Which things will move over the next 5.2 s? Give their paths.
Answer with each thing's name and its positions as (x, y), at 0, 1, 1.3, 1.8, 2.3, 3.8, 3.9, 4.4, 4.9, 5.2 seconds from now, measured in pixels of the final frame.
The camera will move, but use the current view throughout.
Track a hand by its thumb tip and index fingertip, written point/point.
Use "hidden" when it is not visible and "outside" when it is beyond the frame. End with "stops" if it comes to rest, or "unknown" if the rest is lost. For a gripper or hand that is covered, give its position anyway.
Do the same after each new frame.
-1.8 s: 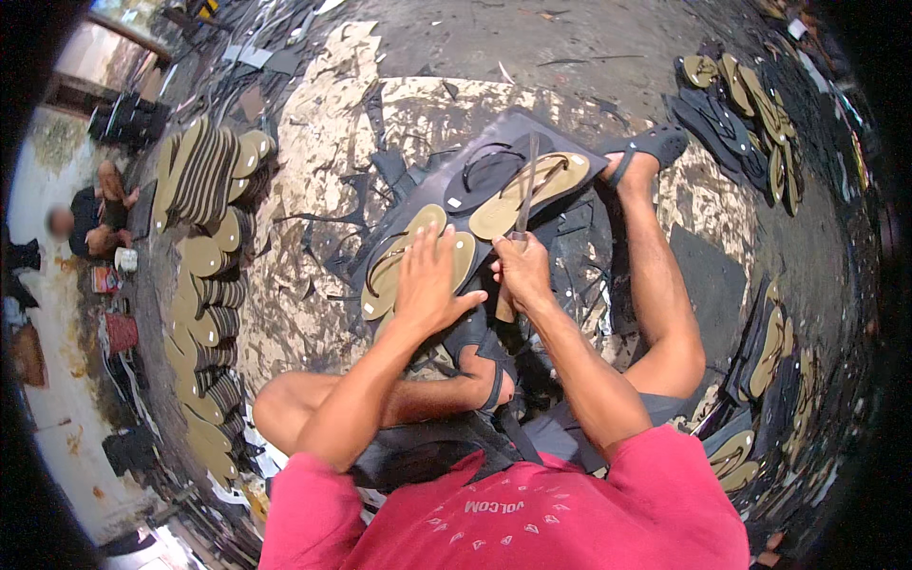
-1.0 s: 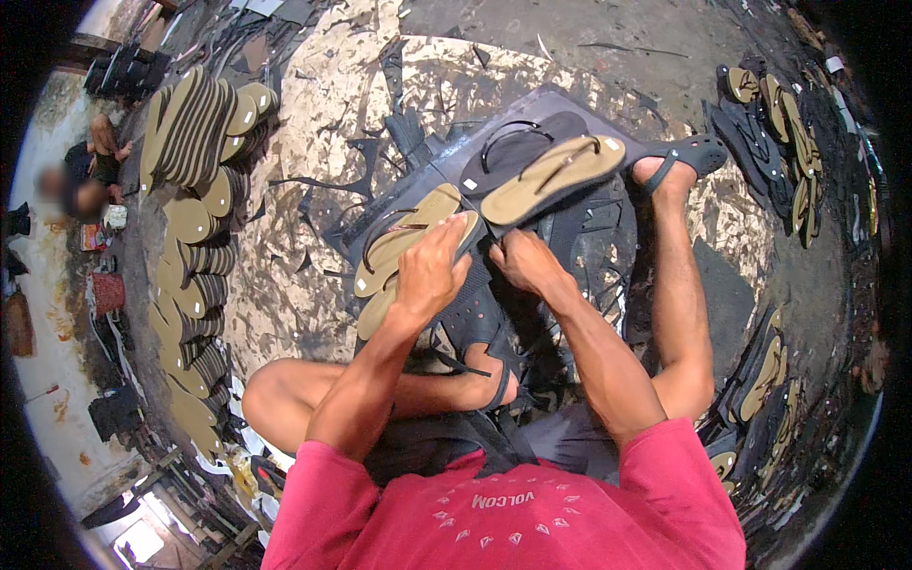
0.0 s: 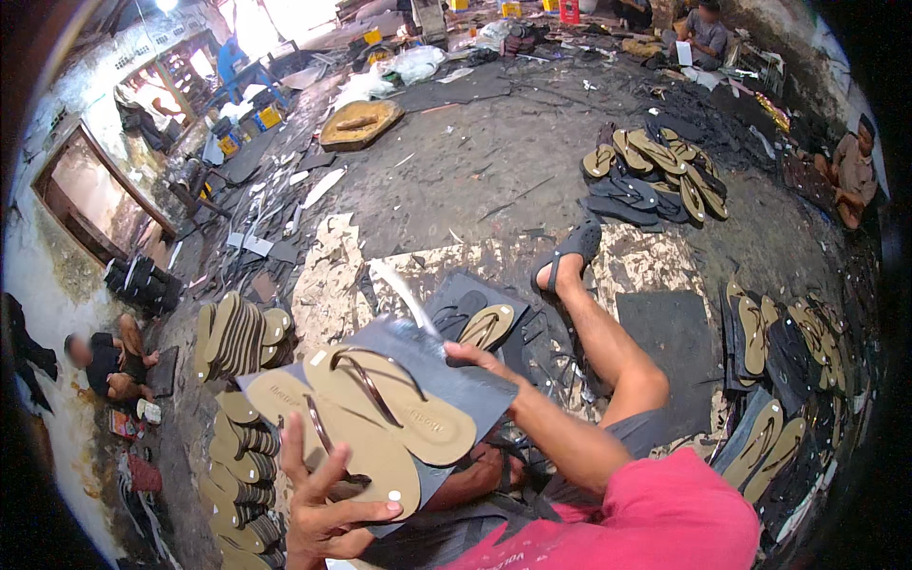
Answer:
long knife with wooden handle: (425, 322) (512, 395) (482, 468) (410, 475) (355, 472) (430, 474) (411, 482) (378, 524) hidden hidden
tan flip-flop with round sticker: (335, 449) (367, 468) (371, 478) (377, 494) (373, 495) (417, 530) (416, 536) (431, 539) (449, 510) (372, 447)
tan flip-flop with rectangular sticker: (392, 403) (379, 413) (378, 421) (399, 442) (394, 442) hidden hidden hidden hidden hidden
dark rubber sheet: (428, 378) (413, 359) (416, 368) (452, 381) (450, 380) (472, 371) stops
left hand: (381, 523)/(389, 494) (342, 459)/(362, 445) (346, 469)/(364, 456) (371, 488)/(377, 481) (362, 492)/(382, 487) (389, 491)/(409, 487) (395, 499)/(413, 492) (431, 521)/(426, 516) (335, 532)/(409, 492) (381, 466)/(386, 441)
right hand: (444, 347)/(422, 365) (504, 420)/(496, 404) (513, 478)/(493, 460) (475, 481)/(441, 465) (421, 476)/(404, 458) (476, 469)/(451, 457) (463, 476)/(442, 461) (438, 497)/(414, 488) (481, 456)/(443, 430) (466, 471)/(458, 420)

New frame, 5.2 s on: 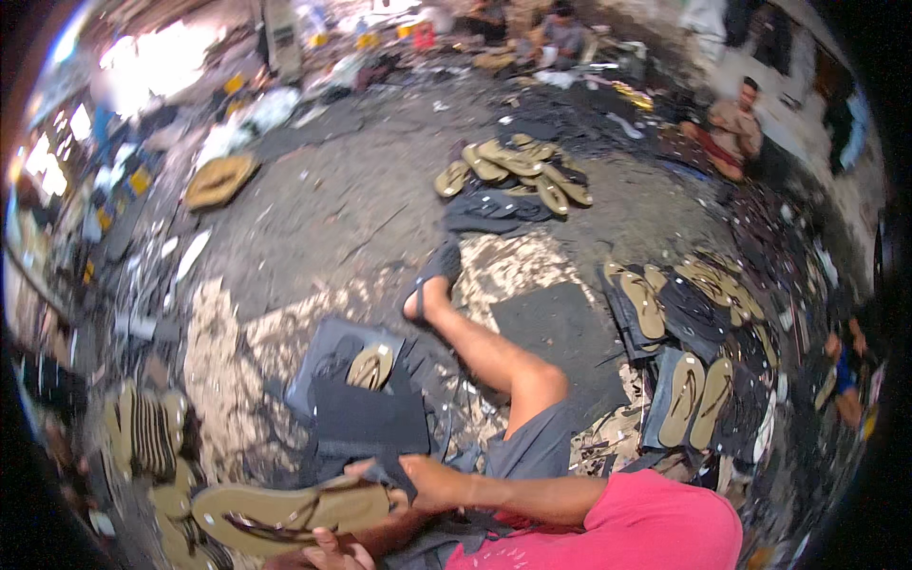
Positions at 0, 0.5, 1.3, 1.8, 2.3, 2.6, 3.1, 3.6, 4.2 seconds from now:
long knife with wooden handle: hidden hidden hidden (318, 513) (258, 453) (330, 509) (303, 556) (310, 396) (377, 487)
tan flip-flop with round sticker: (292, 513) (302, 535) (294, 534) (297, 535) (311, 534) outside outside (301, 539) (301, 517)
left hand: (309, 529)/(307, 504) (317, 532)/(330, 510) (317, 540)/(323, 527) (307, 536)/(311, 525) (322, 555)/(309, 536) (281, 554)/(291, 543) (312, 565)/(315, 555) (288, 530)/(297, 486) (292, 520)/(308, 498)
right hand: (387, 514)/(360, 468) (374, 526)/(356, 503) (373, 547)/(358, 528) (339, 519)/(321, 506) (281, 505)/(283, 493) (375, 544)/(354, 526) (358, 540)/(328, 532) (305, 460)/(310, 461) (415, 495)/(402, 481)

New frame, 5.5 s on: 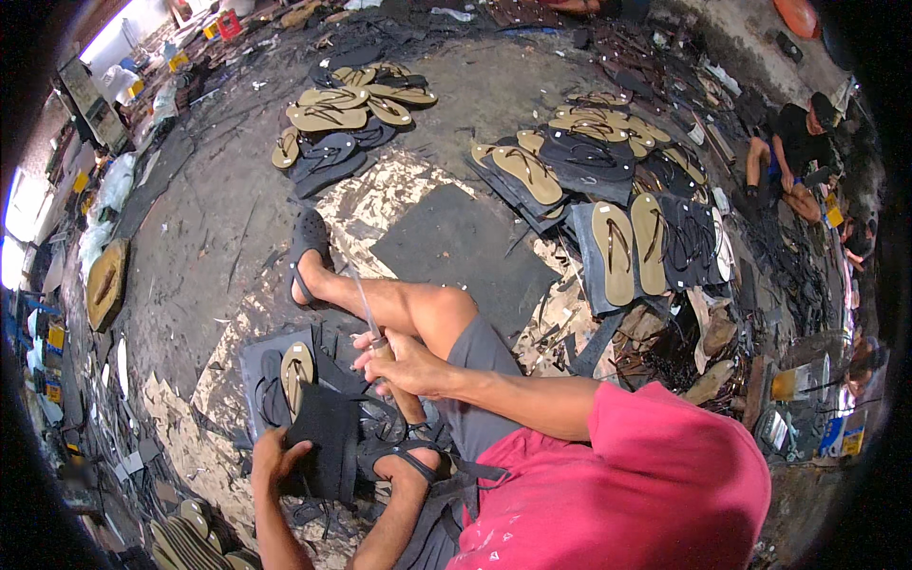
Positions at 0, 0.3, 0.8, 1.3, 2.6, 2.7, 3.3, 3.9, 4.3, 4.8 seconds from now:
long knife with wooden handle: (372, 323) (304, 435) (240, 455) (375, 501) (395, 530) (406, 528) outside (339, 527) (330, 488) (374, 525)
tan flip-flop with rectangular sticker: hidden (299, 529) (311, 533) outside outside outside outside (348, 563) (329, 566) (362, 569)
dark rubber sheet: (325, 442) (333, 499) (305, 499) (285, 546) hidden hidden hidden hidden hidden hidden
left hand: (309, 450)/(294, 438) (291, 553)/(281, 538) (350, 527)/(350, 518) outside/(316, 555) outside outside outside outside outside/(328, 548) outside/(370, 549)
right hand: (363, 364)/(360, 352) (314, 444)/(325, 473) (288, 499)/(283, 484) (407, 479)/(385, 480) (407, 524)/(384, 514) (422, 518)/(398, 515) (379, 545)/(353, 552) (302, 492)/(256, 506) (402, 507)/(379, 500) (409, 506)/(384, 502)

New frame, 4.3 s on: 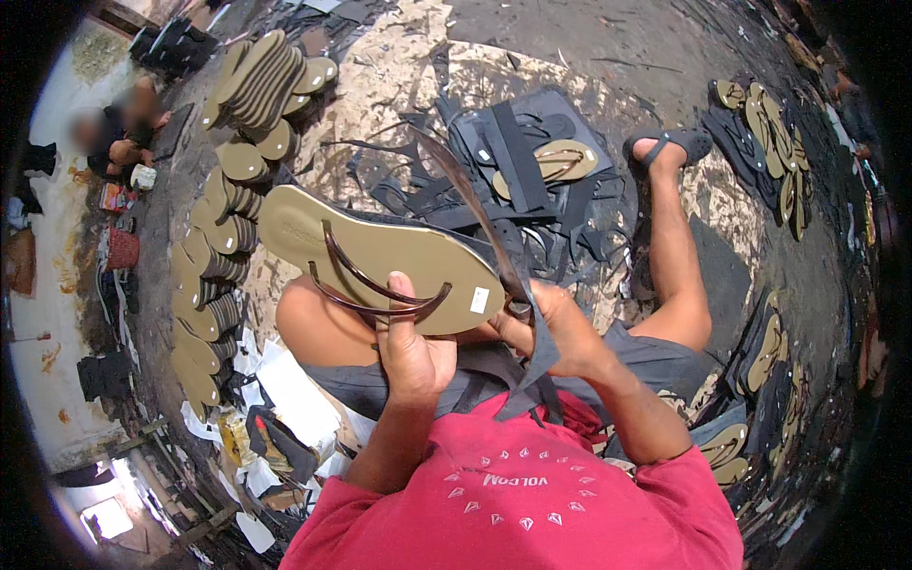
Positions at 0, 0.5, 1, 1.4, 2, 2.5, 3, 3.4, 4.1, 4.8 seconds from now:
long knife with wooden handle: (496, 242) (454, 301) (396, 292) (343, 121) (443, 310) (328, 312) (575, 149) (495, 289) (429, 306) (618, 235)
tan flip-flop with rectangular sticker: (382, 265) (379, 300) (378, 307) (383, 306) (399, 376) (383, 385) (398, 292) (383, 255) (384, 296) (545, 213)
left hand: (383, 286)/(405, 256) (386, 317)/(412, 302) (392, 335)/(414, 311) (407, 347)/(404, 315) (353, 295)/(386, 297) (357, 333)/(372, 300) (418, 275)/(421, 248) (384, 232)/(411, 225) (438, 316)/(434, 296) (494, 213)/(499, 215)
right hand: (504, 335)/(503, 306) (498, 338)/(496, 310) (444, 307)/(433, 286) (330, 188)/(343, 180) (470, 328)/(457, 305) (415, 317)/(400, 290) (501, 206)/(497, 217) (511, 316)/(516, 287) (496, 330)/(488, 303) (603, 236)/(587, 241)

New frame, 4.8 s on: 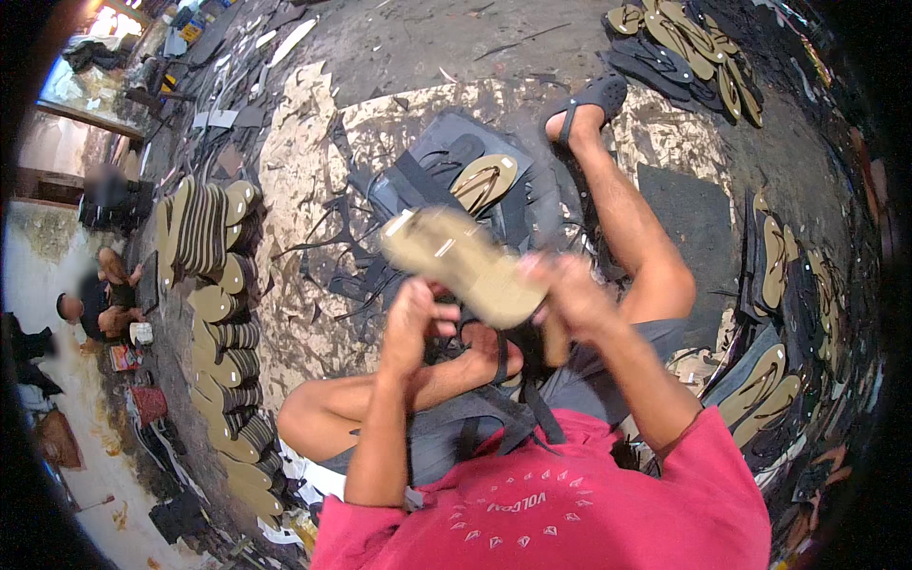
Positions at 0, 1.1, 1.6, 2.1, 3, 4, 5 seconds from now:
long knife with wooden handle: (546, 249) (566, 213) (571, 319) (447, 374) (474, 369) (338, 359) (360, 272)
tan flip-flop with rectangular sticker: (480, 185) (443, 300) (384, 275) (371, 364) (383, 371) (388, 394) (389, 386)
black flip-flop: (447, 161) (464, 249) (413, 208) (379, 288) (395, 299) (418, 327) hidden
dark rubber sheet: (449, 147) (496, 253) (468, 208) (424, 248) (451, 271) (464, 313) (491, 234)
left hand: (418, 283)/(433, 274) (417, 305)/(430, 297) (369, 272)/(374, 263) (340, 370)/(328, 361) (367, 376)/(363, 361) (377, 404)/(380, 387) (318, 401)/(342, 376)
right hand: (527, 261)/(519, 267) (521, 273)/(529, 268) (565, 355)/(571, 329) (496, 385)/(472, 364) (531, 402)/(526, 381) (394, 372)/(402, 345) (369, 369)/(375, 348)

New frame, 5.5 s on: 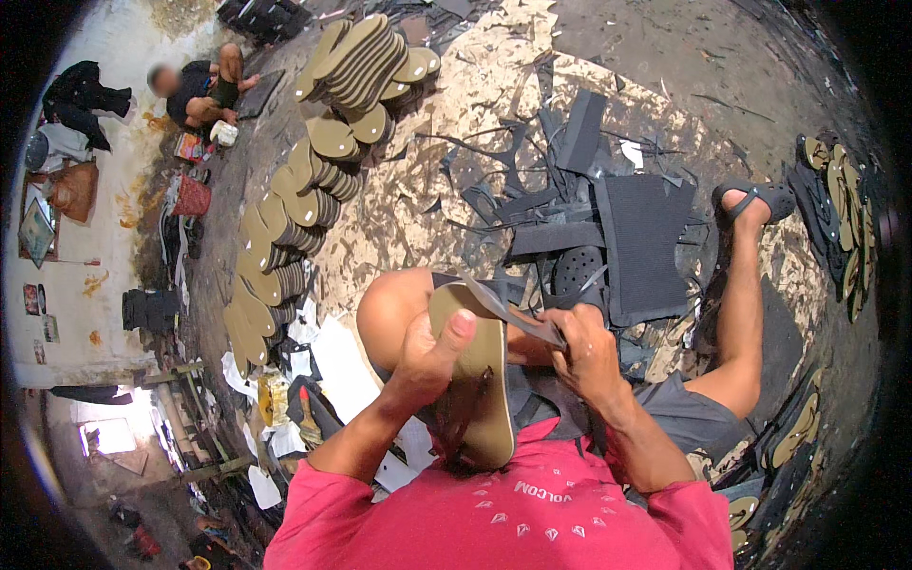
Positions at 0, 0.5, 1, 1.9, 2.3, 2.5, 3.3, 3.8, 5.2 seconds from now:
long knife with wooden handle: (520, 319) (448, 332) (477, 355) (541, 308) (538, 327) (501, 325) (528, 285) (548, 253) (645, 183)
tan flip-flop with rectangular sticker: (473, 375) (465, 389) (492, 411) (451, 218) (461, 283) (447, 282) (475, 300) (493, 356) (506, 294)
left hand: (459, 307)/(487, 314) (464, 360)/(477, 342) (502, 401)/(517, 369) (456, 280)/(464, 229) (461, 288)/(464, 268) (450, 299)/(449, 278) (460, 318)/(463, 295) (461, 279)/(473, 265) (350, 347)/(437, 282)
right hand: (554, 347)/(549, 318) (540, 353)/(521, 315) (568, 365)/(545, 330) (578, 323)/(576, 274) (566, 362)/(563, 325) (543, 361)/(544, 334) (461, 209)/(465, 189) (533, 338)/(542, 309) (613, 272)/(603, 227)

